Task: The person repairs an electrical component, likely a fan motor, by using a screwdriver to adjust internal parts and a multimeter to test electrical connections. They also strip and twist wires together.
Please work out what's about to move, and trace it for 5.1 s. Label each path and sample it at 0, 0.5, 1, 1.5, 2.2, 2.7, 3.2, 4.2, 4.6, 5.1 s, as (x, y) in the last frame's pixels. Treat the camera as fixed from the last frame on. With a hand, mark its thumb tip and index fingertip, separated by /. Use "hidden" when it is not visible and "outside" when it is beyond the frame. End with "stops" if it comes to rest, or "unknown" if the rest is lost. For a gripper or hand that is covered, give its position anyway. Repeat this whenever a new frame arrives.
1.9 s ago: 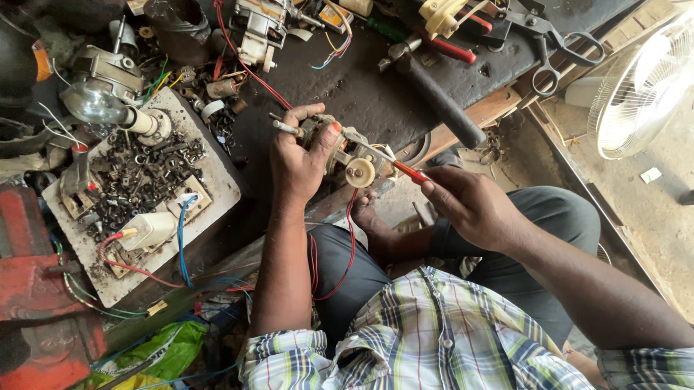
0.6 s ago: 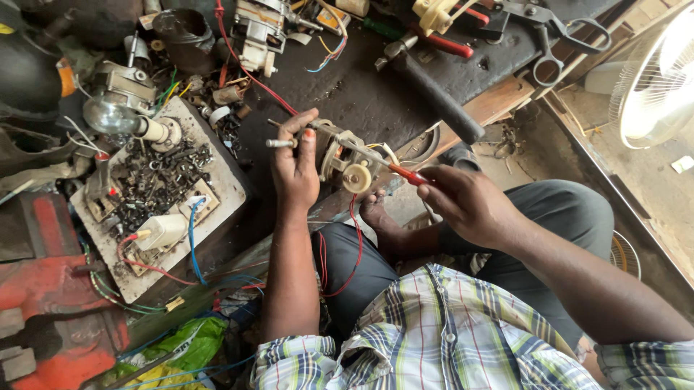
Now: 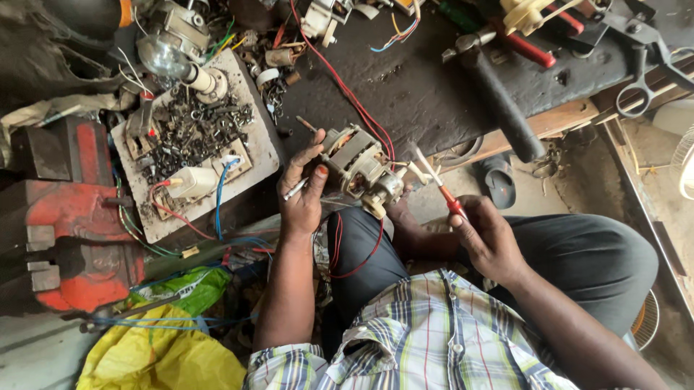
small fan motor with cable: (360, 165) (354, 162) (356, 163) (360, 161) (348, 160) (355, 159) (354, 152) (380, 62) (361, 49) (361, 49)
red-handled screwdriver: (445, 192) (399, 163) (401, 172) (403, 178) (407, 184) (416, 186) (417, 187) (409, 210) (408, 214) (428, 206)
left hand: (324, 168)/(321, 147) (323, 170)/(308, 157) (332, 182)/(307, 162) (373, 189)/(314, 128) (350, 186)/(320, 133) (341, 185)/(320, 121) (340, 176)/(323, 117) (342, 62)/(378, 11) (340, 126)/(326, 101) (343, 152)/(342, 149)
right hand: (454, 220)/(455, 208) (383, 222)/(418, 154) (375, 230)/(418, 158) (380, 223)/(408, 158) (400, 223)/(399, 185) (410, 221)/(408, 188) (411, 220)/(408, 187) (410, 241)/(401, 215) (410, 240)/(404, 223) (437, 225)/(434, 212)

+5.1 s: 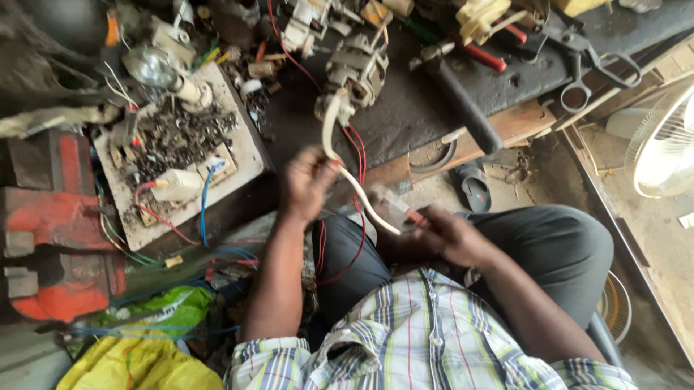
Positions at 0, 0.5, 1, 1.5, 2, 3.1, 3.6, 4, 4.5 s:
red-handled screwdriver: (412, 216) (424, 70) (363, 86) stops
left hand: (334, 161)/(333, 158) (287, 104)/(292, 102) (282, 66)/(281, 64) (300, 84)/(295, 76) (292, 88)/(283, 76) (316, 147)/(302, 125) (334, 208)/(318, 197) (319, 172)/(299, 163) (328, 171)/(320, 171)
right hand: (421, 234)/(418, 222) (415, 104)/(429, 52) (404, 192)/(404, 175) (387, 232)/(384, 211) (334, 230)/(331, 206) (401, 197)/(401, 168) (399, 231)/(394, 203) (473, 156)/(485, 132) (476, 127)/(489, 98)

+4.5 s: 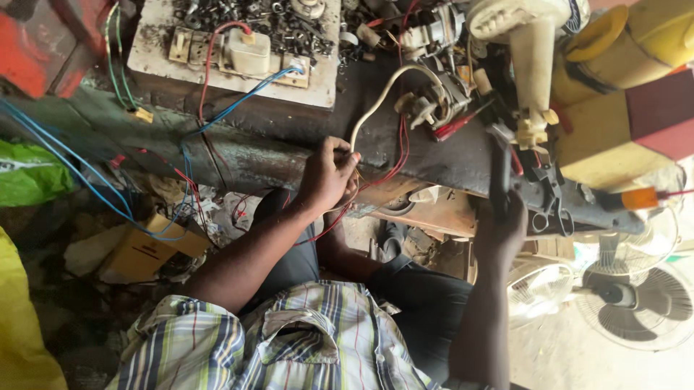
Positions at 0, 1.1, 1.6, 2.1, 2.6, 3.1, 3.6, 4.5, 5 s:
black-handled hammer: (500, 173) (393, 121) stops
blue test lead: hidden hidden (53, 218) (126, 193) (235, 211) (356, 264) (360, 295) hidden hidden
blue test lead with red joint: hidden hidden (68, 216) (104, 174) (253, 217) (385, 252) (485, 336) (502, 297) (540, 283)
left hand: (358, 156)/(348, 151) (191, 187)/(170, 188) outside (157, 216)/(164, 204) (307, 278)/(304, 272) (315, 269)/(313, 261) (343, 289)/(340, 281) (294, 204)/(292, 195) (288, 99)/(251, 37)
right hand: (486, 203)/(509, 190) (462, 214)/(474, 202) (397, 261)/(402, 246) (367, 271)/(368, 244) (263, 245)/(251, 232) (538, 161)/(514, 144) (536, 333)/(525, 329) (544, 278)/(533, 281) (536, 268)/(518, 264)

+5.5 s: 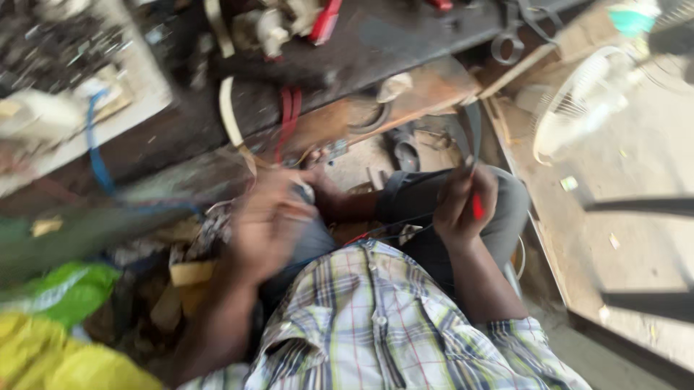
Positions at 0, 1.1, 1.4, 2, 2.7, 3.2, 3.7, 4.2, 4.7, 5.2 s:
blue test lead: hidden (314, 236) (318, 240) (307, 235) (270, 241) (276, 221) (260, 226) (219, 234) (221, 226) (224, 226)
blue test lead with red joint: (475, 163) (315, 231) (328, 239) (330, 210) (366, 183) (331, 208) (339, 205) (350, 152) (332, 136) (337, 135)
left hand: (288, 205)/(285, 200) (363, 239)/(366, 226) (364, 244)/(361, 241) (323, 237)/(339, 228) (244, 257)/(245, 247) (259, 233)/(258, 225) (242, 240)/(241, 233) (210, 255)/(210, 247) (213, 252)/(212, 244) (217, 251)/(216, 245)
right hand: (460, 183)/(457, 174) (347, 238)/(340, 220) (346, 238)/(343, 229) (372, 209)/(358, 193) (386, 189)/(378, 172) (364, 222)/(358, 211) (368, 213)/(363, 204) (377, 175)/(377, 165) (360, 159)/(358, 152) (364, 157)/(364, 150)

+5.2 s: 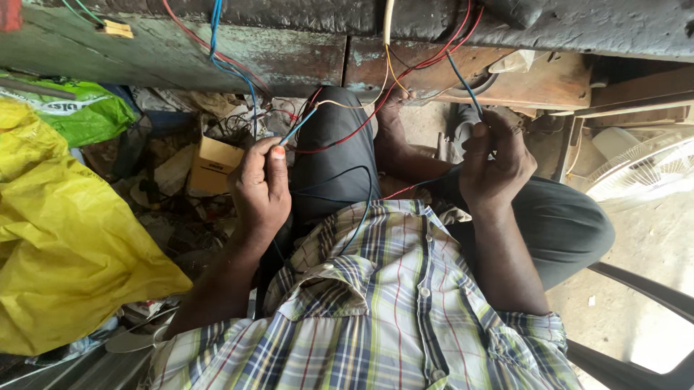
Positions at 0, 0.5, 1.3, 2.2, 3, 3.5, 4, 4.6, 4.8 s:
blue test lead with red joint: (466, 86) (470, 84) (469, 83) (467, 83) (438, 119) (431, 122) (423, 126) (431, 121) (441, 123)
right hand: (482, 124)/(485, 116) (485, 122)/(488, 114) (485, 122)/(488, 115) (481, 121)/(485, 112) (458, 149)/(461, 144) (450, 153)/(454, 145) (444, 159)/(447, 147) (456, 154)/(459, 144) (461, 154)/(467, 146)

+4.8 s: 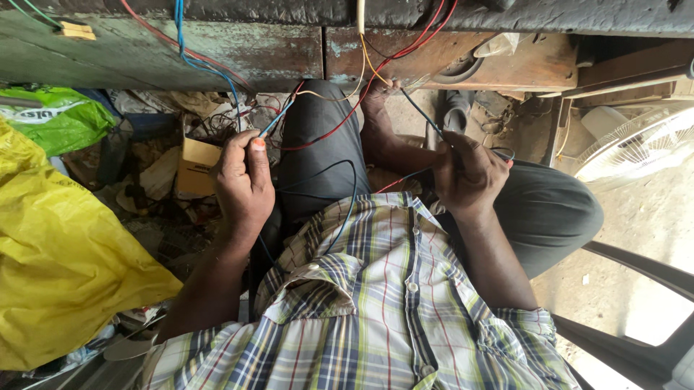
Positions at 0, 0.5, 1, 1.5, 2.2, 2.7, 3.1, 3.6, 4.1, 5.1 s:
blue test lead: (275, 119) (278, 120) (277, 118) (278, 117) (277, 115) (279, 114) (280, 114) (281, 114) (284, 113) (288, 110)
blue test lead with red joint: (423, 113) (412, 112) (414, 113) (416, 108) (421, 106) (421, 106) (419, 107) (411, 110) stops
left hand: (258, 141)/(258, 133) (260, 141)/(260, 133) (259, 140)/(258, 132) (261, 139)/(260, 133) (260, 136)/(259, 130) (262, 135)/(262, 130) (263, 135)/(263, 129) (264, 135)/(263, 128) (266, 135)/(266, 128) (269, 130)/(269, 125)
right hand: (444, 144)/(449, 135) (436, 142)/(438, 134) (438, 143)/(439, 136) (441, 137)/(444, 130) (444, 136)/(448, 128) (445, 136)/(450, 129) (443, 136)/(446, 129) (436, 141)/(437, 132) stops

